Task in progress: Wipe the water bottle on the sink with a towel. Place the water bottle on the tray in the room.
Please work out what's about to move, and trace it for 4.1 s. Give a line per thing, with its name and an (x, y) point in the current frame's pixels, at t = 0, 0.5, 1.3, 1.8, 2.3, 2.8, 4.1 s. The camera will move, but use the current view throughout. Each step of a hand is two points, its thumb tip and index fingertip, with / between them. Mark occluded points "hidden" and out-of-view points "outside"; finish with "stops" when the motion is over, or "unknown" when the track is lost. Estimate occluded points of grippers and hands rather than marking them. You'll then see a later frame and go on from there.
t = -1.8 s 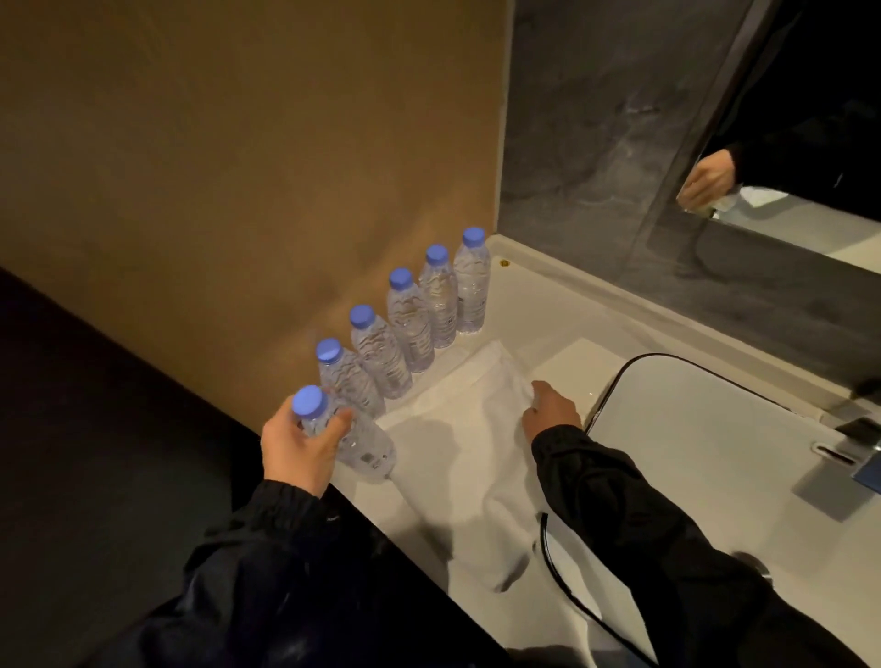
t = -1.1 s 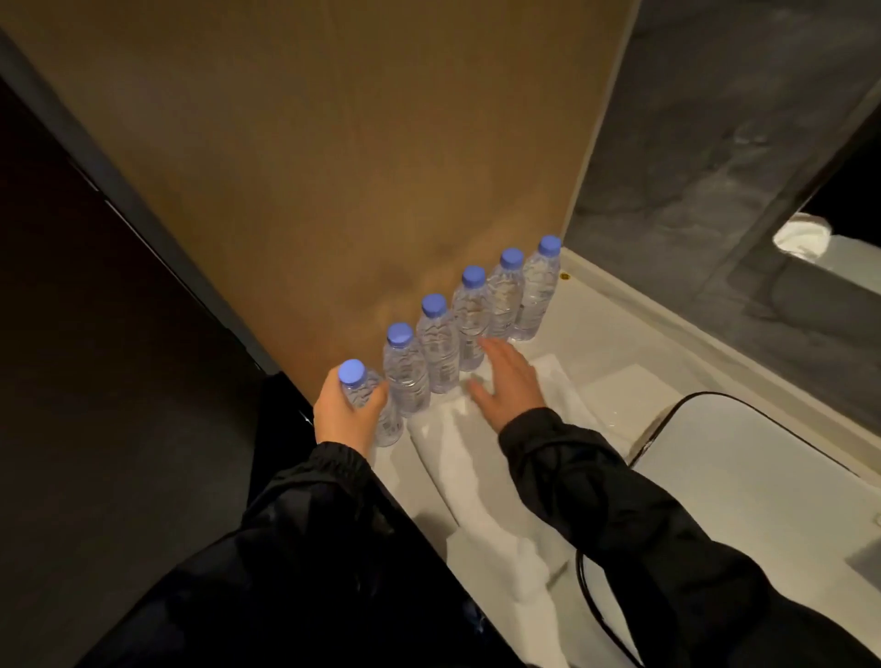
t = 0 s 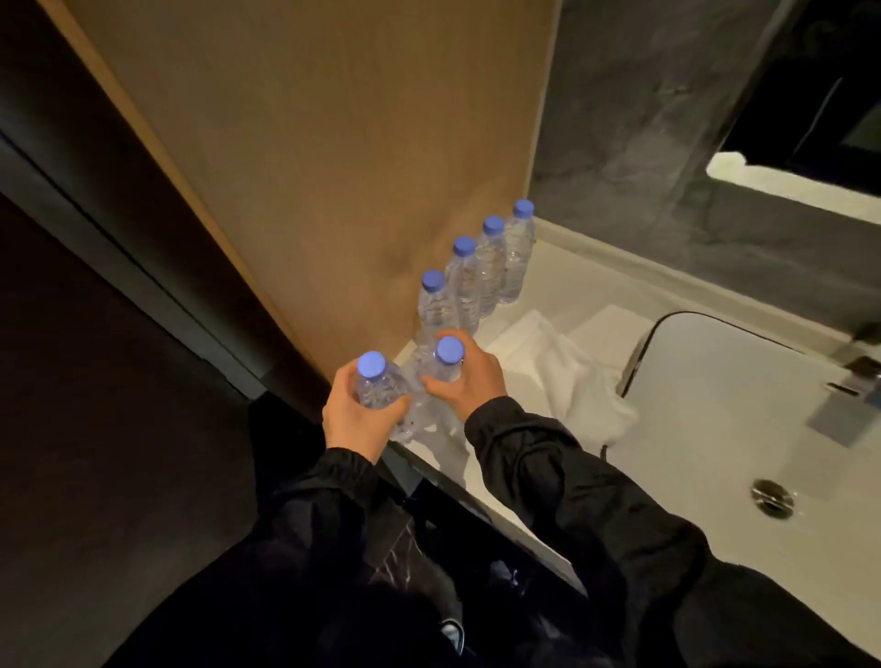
clear water bottle with blue cap: (387, 397) (650, 570) hidden hidden hidden hidden outside
clear water bottle with blue cap: (440, 379) (750, 577) hidden hidden hidden hidden outside
left hand: (411, 399)/(372, 364) (675, 559)/(678, 489) unknown
right hand: (423, 378)/(437, 342) (748, 569)/(830, 542) unknown

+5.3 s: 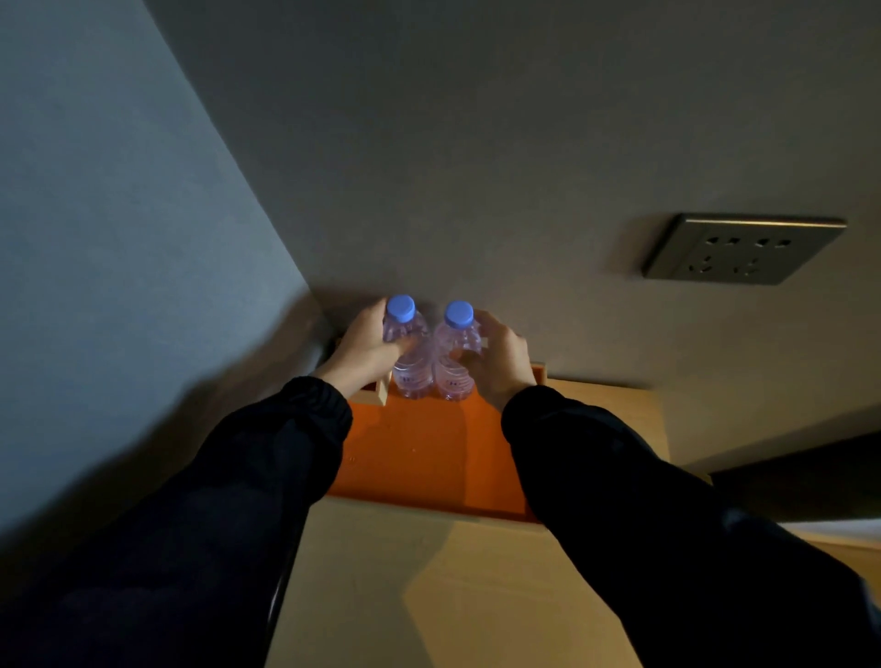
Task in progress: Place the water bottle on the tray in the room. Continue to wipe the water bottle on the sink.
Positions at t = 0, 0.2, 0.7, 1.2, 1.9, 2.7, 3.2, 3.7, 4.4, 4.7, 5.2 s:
left hand: (418, 337)/(413, 310) (398, 334)/(390, 304) (410, 332)/(396, 313) (395, 342)/(384, 319) unknown
right hand: (455, 352)/(468, 311) (445, 351)/(456, 310) (444, 354)/(457, 307) (463, 377)/(471, 340) unknown

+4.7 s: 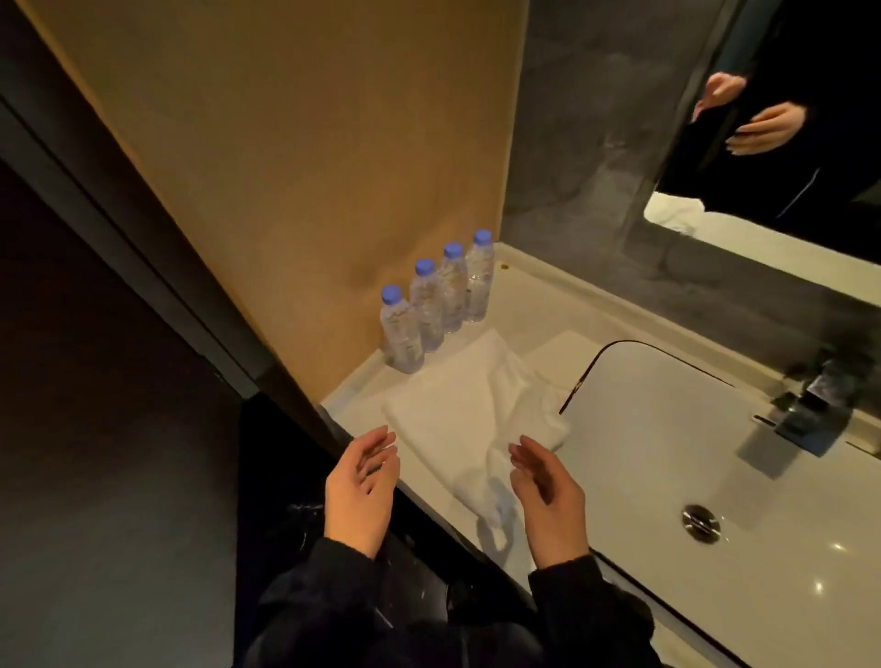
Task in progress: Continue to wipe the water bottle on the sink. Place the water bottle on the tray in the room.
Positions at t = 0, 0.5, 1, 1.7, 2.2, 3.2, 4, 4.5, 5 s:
clear water bottle with blue cap: (401, 331) (399, 325) (400, 344) (537, 483) outside hidden hidden outside outside
clear water bottle with blue cap: (428, 306) (426, 296) (425, 323) (628, 584) hidden hidden hidden hidden outside
left hand: (395, 456)/(393, 430) (410, 312)/(373, 291) (414, 339)/(397, 327) (552, 505)/(572, 448) outside unknown
right hand: (514, 474)/(513, 439) (421, 281)/(428, 255) (406, 306)/(414, 293) (668, 558)/(672, 562) unknown

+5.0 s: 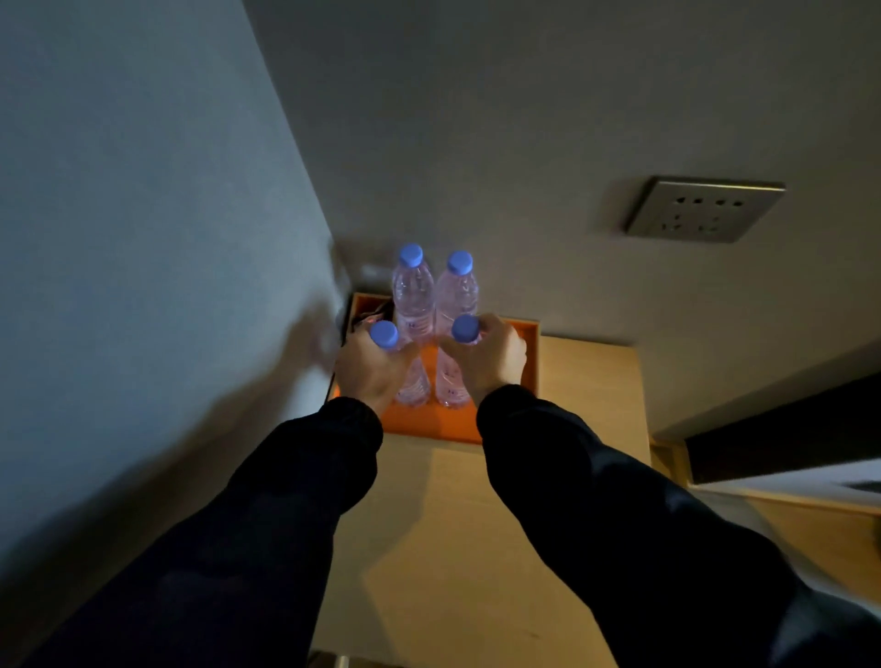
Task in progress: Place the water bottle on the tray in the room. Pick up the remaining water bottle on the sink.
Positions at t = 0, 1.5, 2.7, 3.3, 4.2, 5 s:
clear water bottle with blue cap: (402, 365) (405, 335) (405, 337) (394, 365) hidden hidden
clear water bottle with blue cap: (457, 364) (450, 337) (451, 338) (447, 364) hidden hidden
left hand: (426, 337)/(396, 339) (426, 335)/(406, 312) (426, 335)/(405, 316) (373, 386)/(353, 357) unknown
right hand: (438, 334)/(461, 325) (440, 351)/(473, 324) (441, 352)/(479, 321) (472, 419)/(482, 396) unknown

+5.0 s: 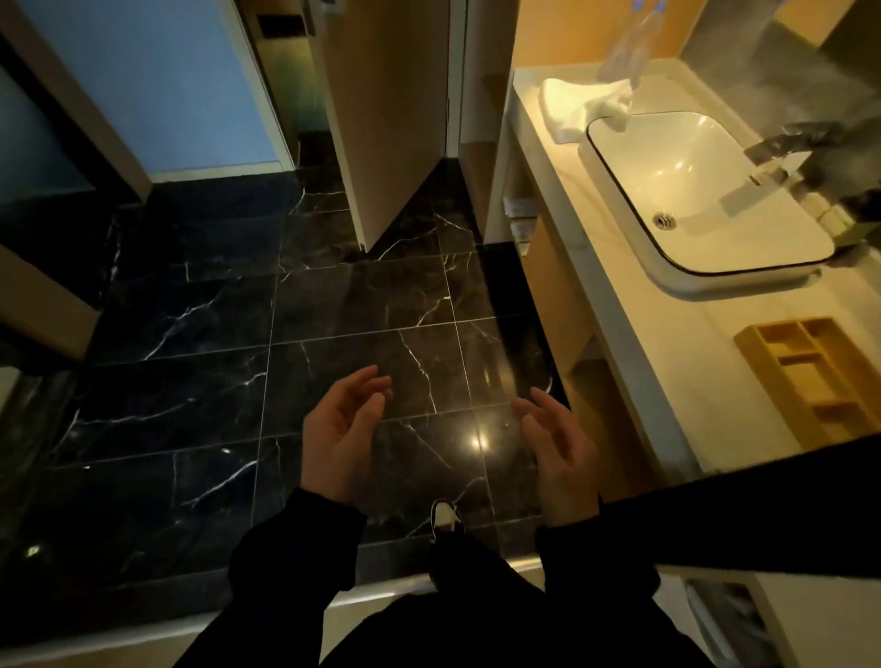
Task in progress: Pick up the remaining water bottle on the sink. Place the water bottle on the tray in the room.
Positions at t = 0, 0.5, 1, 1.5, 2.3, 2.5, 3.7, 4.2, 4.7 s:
clear water bottle with blue cap: (619, 44) (619, 44) (619, 44) (619, 44) (619, 44) (624, 43) (653, 44) (624, 128) (565, 266)
clear water bottle with blue cap: (641, 45) (641, 45) (641, 45) (641, 45) (641, 45) (641, 45) (676, 31) (594, 134) (514, 246)
left hand: (380, 395)/(380, 368) (413, 207)/(415, 188) (459, 77)/(464, 55) (537, 21)/(544, 4) (624, 0)/outside (640, 11)/(633, 9) (663, 8)/outside (622, 89)/(654, 78) (555, 219)/(586, 229)
right hand: (522, 413)/(527, 385) (508, 225)/(513, 214) (525, 111)/(533, 104) (585, 54)/(597, 47) (643, 8)/(658, 12) (650, 16)/(670, 17) outside (621, 92)/(634, 99) (540, 197)/(534, 238)

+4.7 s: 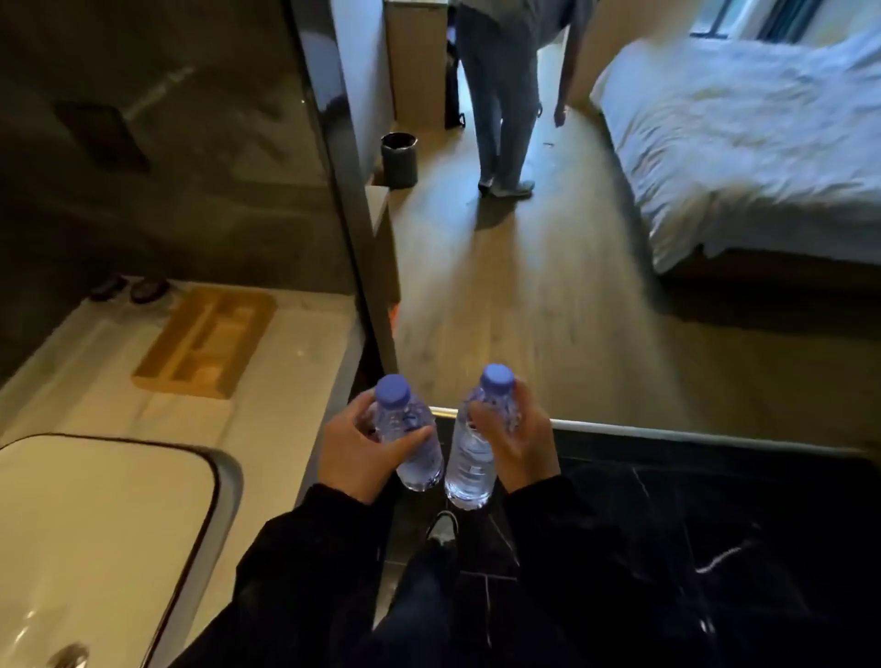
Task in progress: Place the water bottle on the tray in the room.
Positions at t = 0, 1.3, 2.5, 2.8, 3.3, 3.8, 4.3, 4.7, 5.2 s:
clear water bottle with blue cap: (407, 434) (422, 145) (253, 160) (232, 183) (229, 196) (229, 200) (229, 196) stops
clear water bottle with blue cap: (480, 439) (458, 141) (265, 151) (242, 176) (237, 188) stops
left hand: (423, 442)/(400, 404) (433, 133)/(419, 123) (256, 146)/(235, 150) (233, 170)/(218, 175) (235, 188)/(216, 191) (228, 185)/(219, 206) (229, 188)/(220, 200) (228, 185)/(214, 198) (198, 175)/(187, 196)
right hand: (469, 403)/(481, 384) (447, 124)/(445, 115) (255, 140)/(242, 141) (234, 168)/(221, 166) (233, 181)/(217, 176) (235, 187)/(222, 181) (239, 189)/(227, 182) (238, 191)/(223, 184) (208, 161)/(206, 177)

